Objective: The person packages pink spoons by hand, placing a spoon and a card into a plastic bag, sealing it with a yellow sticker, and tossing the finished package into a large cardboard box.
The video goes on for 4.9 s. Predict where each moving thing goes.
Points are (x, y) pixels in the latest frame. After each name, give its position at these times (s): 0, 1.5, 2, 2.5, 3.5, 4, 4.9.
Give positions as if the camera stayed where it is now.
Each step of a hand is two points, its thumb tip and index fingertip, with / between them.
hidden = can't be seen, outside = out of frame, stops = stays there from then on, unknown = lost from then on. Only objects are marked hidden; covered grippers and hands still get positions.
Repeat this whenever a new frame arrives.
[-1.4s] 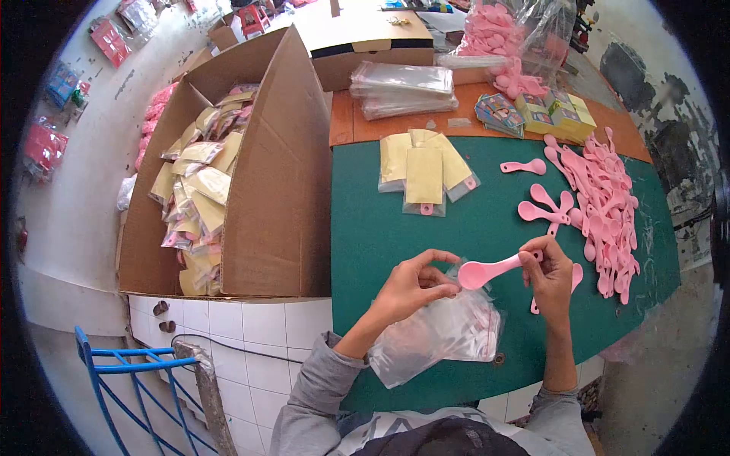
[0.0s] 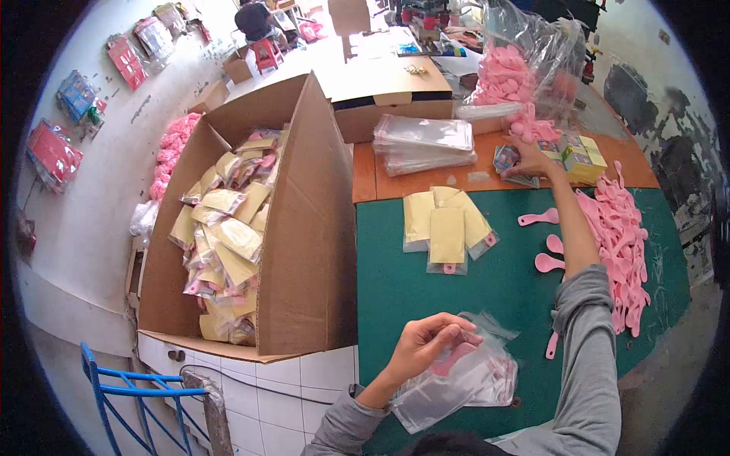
pink plastic spoon: (454, 358) (469, 340) (475, 354) (477, 351) (469, 354) (464, 355) (474, 368)
clear plastic bag: (459, 356) (478, 344) (485, 346) (485, 342) (462, 332) (457, 332) (458, 347)
printed card with yellow back: (509, 160) (527, 329) (500, 331) (478, 335) (462, 323) (457, 324) (458, 340)
left hand: (455, 327)/(470, 328) (481, 317)/(488, 313) (487, 330)/(479, 292) (444, 349)/(443, 312) (445, 379)/(439, 338) (439, 377)/(448, 359) (439, 386)/(438, 377)
right hand: (506, 175)/(507, 138) (556, 321)/(558, 314) (500, 342)/(504, 328) (511, 345)/(514, 339) (466, 386)/(470, 380) (610, 275)/(611, 265) (478, 380)/(487, 372)

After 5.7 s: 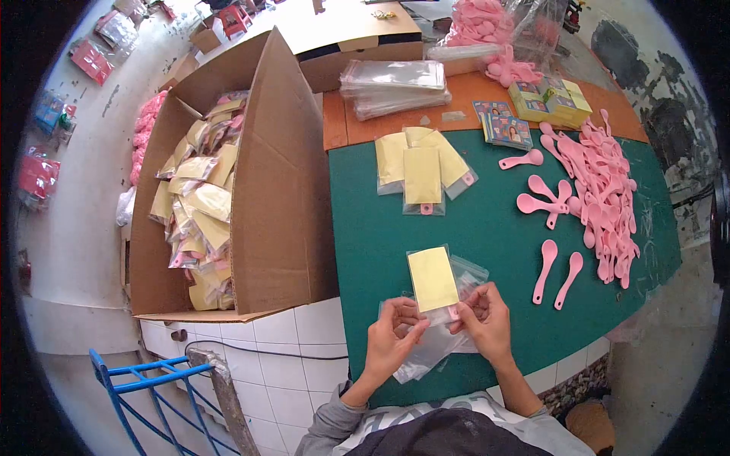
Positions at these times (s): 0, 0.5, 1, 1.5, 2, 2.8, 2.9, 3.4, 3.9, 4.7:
pink plastic spoon: (453, 310) (465, 304) (444, 156) stops
clear plastic bag: (433, 285) (441, 271) (420, 145) stops
printed card with yellow back: (432, 278) (439, 265) (416, 141) stops
pink plastic spoon: (540, 205) (540, 205) (539, 205) (498, 241) (489, 264) (462, 349) (432, 341) (443, 305) (464, 304) (445, 294)
clear plastic bag: (433, 340) (433, 340) (440, 323) (433, 323) (434, 321) (457, 342) (447, 338) (450, 308) (470, 298) (454, 285)
printed card with yellow back: (510, 130) (510, 130) (510, 130) (510, 130) (510, 130) (509, 129) (514, 126) (488, 283) (477, 288) (450, 277)
left hand: (425, 320)/(417, 309) (433, 313)/(434, 282) (451, 290)/(440, 273) (450, 282)/(445, 274) (452, 282)/(449, 267) (445, 350)/(446, 353) (442, 341)/(445, 342) (443, 285)/(445, 269) (468, 296)/(475, 266) (424, 298)/(408, 248)
right hand: (462, 303)/(466, 302) (472, 300)/(469, 277) (555, 222)/(554, 210) (527, 229)/(532, 213) (512, 243)/(520, 228) (517, 128)/(529, 126) (523, 126)/(535, 124) (524, 274)/(524, 265) (506, 299)/(499, 285) (486, 293)/(496, 288)

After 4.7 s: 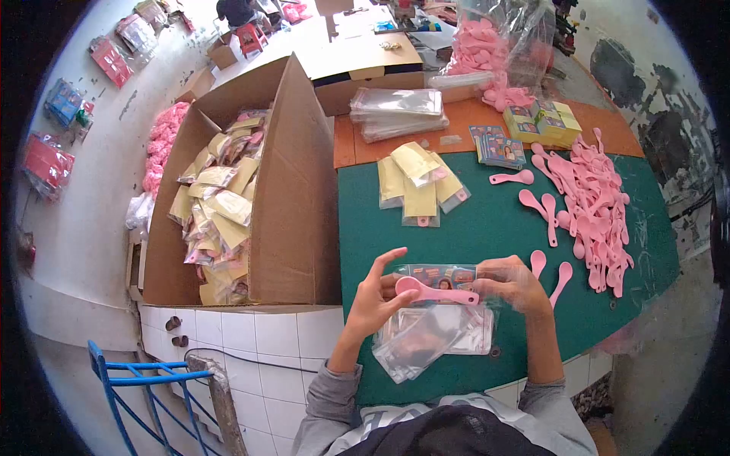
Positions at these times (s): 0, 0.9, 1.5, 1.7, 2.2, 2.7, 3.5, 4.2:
pink plastic spoon: (436, 293) (423, 285) (434, 289) (437, 290) (445, 293) (446, 289) (447, 296) (451, 298)
clear plastic bag: (445, 286) (419, 266) (427, 275) (426, 280) stops
printed card with yellow back: (440, 278) (418, 254) (426, 266) (425, 273) (426, 265) (426, 264) (425, 267) (428, 271)
left hand: (417, 295)/(404, 251) (397, 311)/(394, 279) (422, 336)/(406, 278) (413, 315)/(407, 270) (419, 306)/(435, 282) (412, 314)/(427, 306) (424, 307)/(417, 306) (420, 308)/(418, 284)
right hand: (471, 290)/(481, 286) (430, 319)/(430, 305) (427, 333)/(431, 320) (428, 341)/(431, 331) (595, 245)/(593, 236) (454, 303)/(456, 294) (449, 289)/(457, 288) (455, 294)/(452, 274)

